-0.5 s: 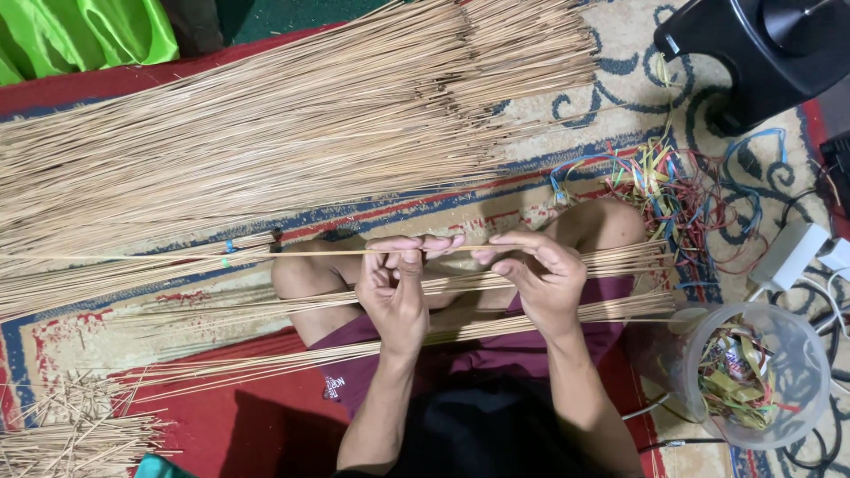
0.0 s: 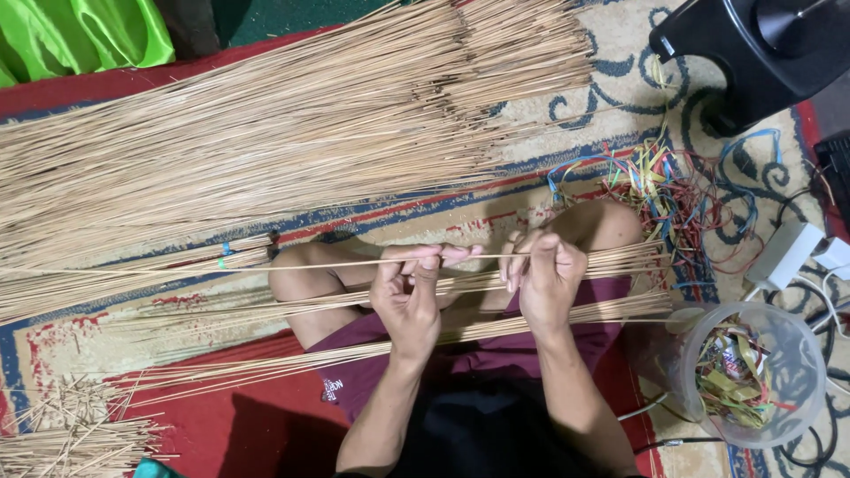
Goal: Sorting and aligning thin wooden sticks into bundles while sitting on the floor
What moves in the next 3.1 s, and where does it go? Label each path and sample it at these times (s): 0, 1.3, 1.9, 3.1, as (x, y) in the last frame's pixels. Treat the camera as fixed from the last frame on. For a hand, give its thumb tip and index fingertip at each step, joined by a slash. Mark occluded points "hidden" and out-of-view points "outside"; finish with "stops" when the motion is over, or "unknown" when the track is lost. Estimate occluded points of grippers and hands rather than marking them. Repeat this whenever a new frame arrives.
long thin wooden stick: (286, 268) (278, 286) (280, 272) (284, 278)
left hand: (438, 248)/(442, 247) (414, 247)/(421, 248) (418, 237)/(422, 234) (403, 254)/(409, 250)
right hand: (550, 236)/(510, 279) (499, 242)/(485, 239) (463, 276)/(460, 284) (498, 271)/(489, 225)

